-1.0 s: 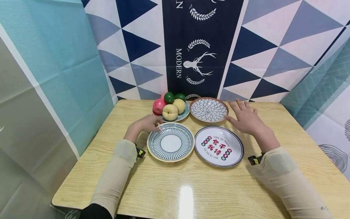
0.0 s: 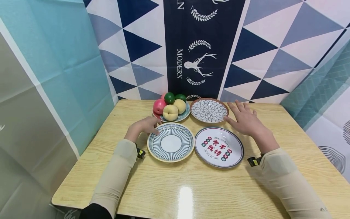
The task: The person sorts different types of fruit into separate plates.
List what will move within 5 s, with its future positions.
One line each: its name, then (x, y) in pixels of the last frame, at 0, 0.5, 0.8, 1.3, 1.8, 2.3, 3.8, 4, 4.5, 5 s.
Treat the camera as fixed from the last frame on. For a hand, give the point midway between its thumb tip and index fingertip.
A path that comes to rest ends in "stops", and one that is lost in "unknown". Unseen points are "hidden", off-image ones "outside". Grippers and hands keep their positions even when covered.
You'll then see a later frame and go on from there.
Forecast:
right hand: (232, 110) (229, 110) (226, 109) (213, 101) (197, 96) (189, 93) (173, 91) (171, 92) (169, 94) (168, 98)

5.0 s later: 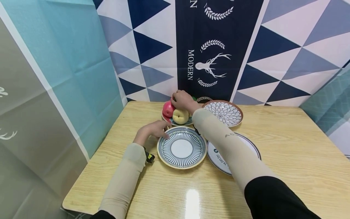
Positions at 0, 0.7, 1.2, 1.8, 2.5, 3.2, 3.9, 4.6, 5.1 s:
green lime: hidden hidden hidden (171, 99) (172, 116) (179, 135) (181, 141) (182, 142) hidden
right hand: (178, 100) (178, 100) (177, 98) (170, 101) (172, 119) (180, 138) (181, 143) (181, 145) (180, 147)

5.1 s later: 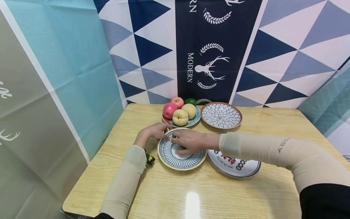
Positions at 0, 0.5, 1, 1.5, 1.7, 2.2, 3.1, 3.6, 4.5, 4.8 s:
right hand: (180, 148) (177, 145) (176, 138) (175, 125) (176, 120) (180, 106) (188, 94) (191, 95) (192, 98) (191, 99)

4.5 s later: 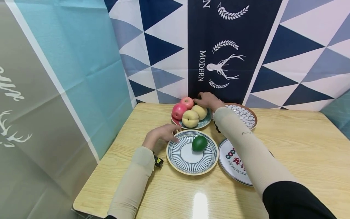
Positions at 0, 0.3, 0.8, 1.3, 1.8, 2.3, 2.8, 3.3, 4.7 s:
green lime: (201, 102) (201, 102) (201, 102) (200, 101) (201, 100) (204, 98) (201, 97) (197, 100) (193, 126)
right hand: (202, 98) (202, 99) (201, 101) (203, 100) (206, 101) (207, 98) (203, 98) (199, 101) (194, 127)

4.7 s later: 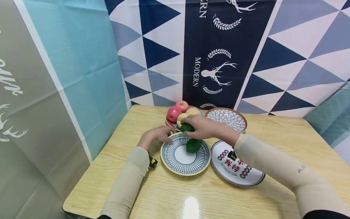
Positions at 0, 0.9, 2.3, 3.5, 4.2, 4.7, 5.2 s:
green lime: (188, 128) (186, 139) (189, 139) stops
right hand: (188, 129) (188, 139) (191, 137) (222, 123) (233, 123) (240, 129) (243, 132)

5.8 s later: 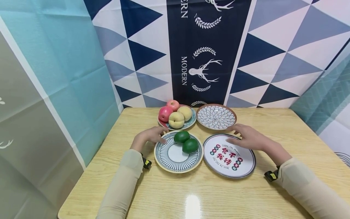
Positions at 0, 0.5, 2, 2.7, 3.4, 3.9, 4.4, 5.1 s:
left hand: (174, 139) (174, 139) (174, 140) (172, 134) (177, 117) (182, 117) (188, 117) (189, 118)
right hand: (232, 136) (234, 139) (241, 142) stops

